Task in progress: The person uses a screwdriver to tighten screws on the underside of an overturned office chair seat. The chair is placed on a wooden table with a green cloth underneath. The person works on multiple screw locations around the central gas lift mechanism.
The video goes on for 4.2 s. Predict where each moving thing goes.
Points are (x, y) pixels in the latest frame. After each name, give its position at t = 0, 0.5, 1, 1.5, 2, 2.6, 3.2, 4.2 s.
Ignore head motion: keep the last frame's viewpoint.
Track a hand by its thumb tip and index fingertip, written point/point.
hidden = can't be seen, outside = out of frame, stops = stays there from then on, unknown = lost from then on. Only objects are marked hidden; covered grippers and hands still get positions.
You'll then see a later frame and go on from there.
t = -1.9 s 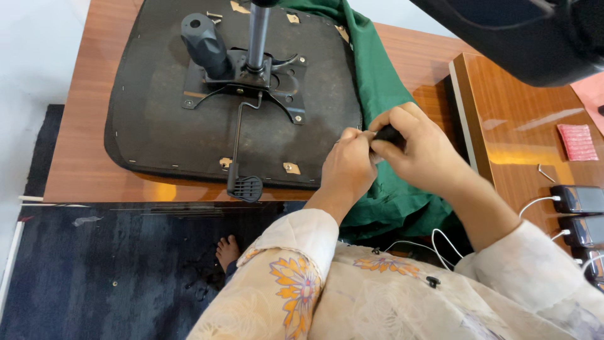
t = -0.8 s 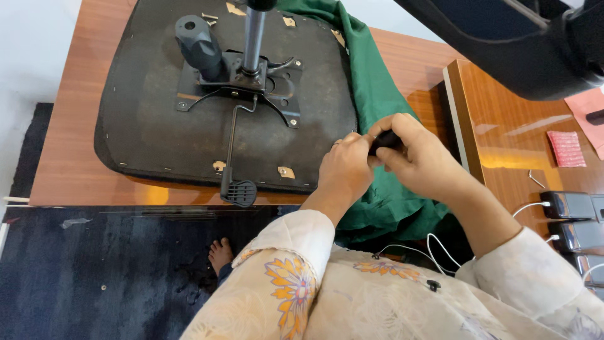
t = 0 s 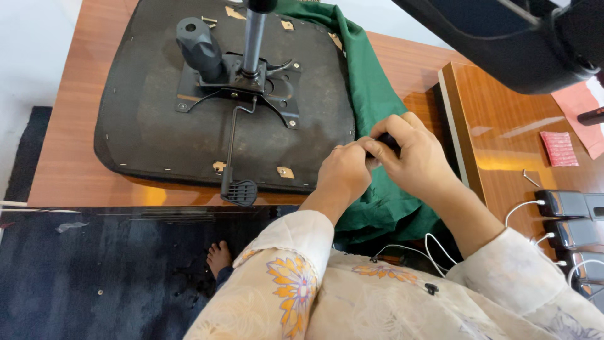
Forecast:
right hand: (368, 147)/(376, 138) (379, 146)/(385, 130) (372, 146)/(382, 135) (376, 145)/(378, 137) (374, 147)/(377, 138) (372, 148)/(373, 139) (372, 145)/(385, 141) (373, 148)/(375, 136)

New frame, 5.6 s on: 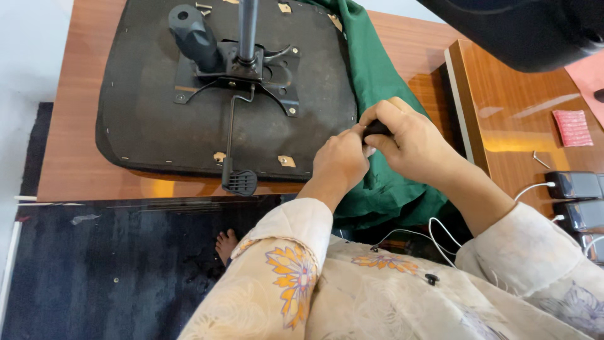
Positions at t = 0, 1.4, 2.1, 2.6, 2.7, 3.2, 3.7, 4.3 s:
right hand: (371, 139)/(367, 125) (367, 134)/(391, 130) (372, 137)/(381, 120) (362, 134)/(369, 118) (364, 141)/(363, 120) (370, 142)/(361, 124) (366, 142)/(362, 129) (367, 141)/(367, 120)

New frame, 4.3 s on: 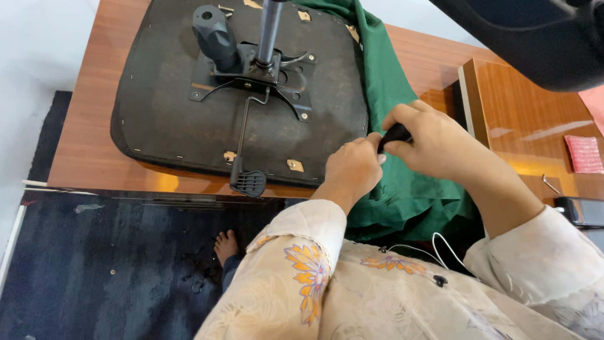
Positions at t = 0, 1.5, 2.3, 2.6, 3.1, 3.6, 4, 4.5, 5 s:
left hand: (381, 156)/(378, 148) (380, 164)/(375, 150) (385, 161)/(379, 154) (385, 160)/(379, 151) (386, 159)/(377, 149) (376, 165)/(373, 150) (339, 183)/(340, 172) (346, 180)/(345, 169) (384, 155)/(379, 143)
right hand: (386, 147)/(387, 127) (382, 145)/(385, 141) (381, 153)/(391, 139) (382, 147)/(391, 139) (389, 155)/(383, 141) (393, 152)/(393, 132) (403, 150)/(407, 127) (391, 150)/(396, 130) (381, 148)/(384, 135)

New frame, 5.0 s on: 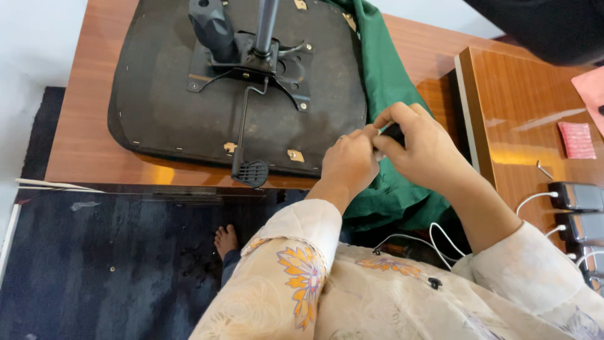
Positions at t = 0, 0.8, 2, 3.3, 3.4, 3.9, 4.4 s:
right hand: (379, 141)/(382, 127) (391, 145)/(388, 133) (382, 137)/(385, 126) (391, 149)/(382, 137) (387, 142)/(384, 132) (386, 138)/(381, 131) (395, 146)/(381, 137)

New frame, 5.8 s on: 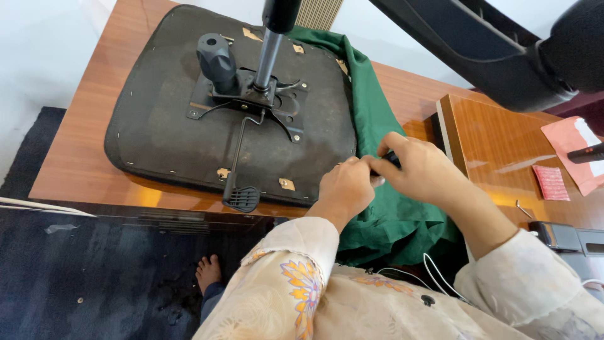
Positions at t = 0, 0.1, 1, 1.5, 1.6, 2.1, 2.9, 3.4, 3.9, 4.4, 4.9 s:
black-handled screwdriver: (389, 160) (384, 164) (382, 159) (382, 161) (382, 161) (379, 161) (378, 160) (380, 158) (380, 156) (368, 157) (375, 160)
left hand: (380, 178)/(371, 169) (380, 178)/(371, 167) (376, 183)/(365, 174) (373, 181)/(363, 172) (373, 180)/(364, 172) (372, 177)/(361, 174) (368, 179)/(361, 173) (365, 178)/(362, 169) (362, 182)/(363, 170) (366, 177)/(356, 163) (368, 180)/(360, 170)
right hand: (375, 168)/(384, 159) (379, 177)/(378, 159) (366, 161)/(380, 160) (371, 162)/(376, 155) (373, 163)/(376, 156) (366, 164)/(377, 152) (374, 170)/(371, 151) (371, 164)/(376, 148) (365, 167)/(378, 150) (358, 162)/(363, 154) (373, 170)/(373, 152)

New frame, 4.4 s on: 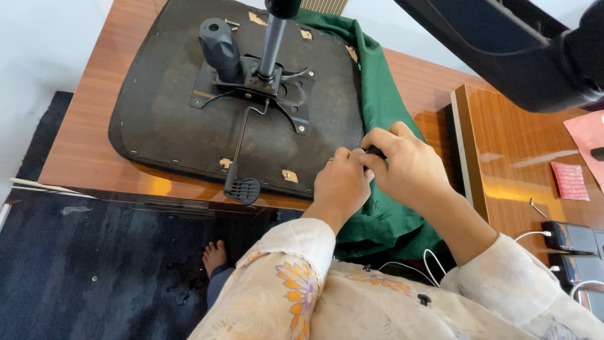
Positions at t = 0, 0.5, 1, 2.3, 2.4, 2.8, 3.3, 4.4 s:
black-handled screwdriver: (374, 153) (381, 156) (386, 155) (384, 157) (382, 162) (381, 160) (383, 159) (387, 160)
left hand: (371, 173)/(362, 158) (373, 176)/(365, 166) (370, 176)/(368, 165) (368, 176)/(368, 166) (369, 176)/(368, 165) (370, 177)/(368, 166) (371, 178)/(368, 166) (378, 176)/(376, 167)
right hand: (363, 157)/(369, 149) (378, 167)/(379, 147) (369, 158)/(392, 150) (376, 167)/(382, 145) (379, 171)/(375, 151) (379, 167)/(380, 153) (376, 166)/(385, 152) (378, 166)/(390, 154)

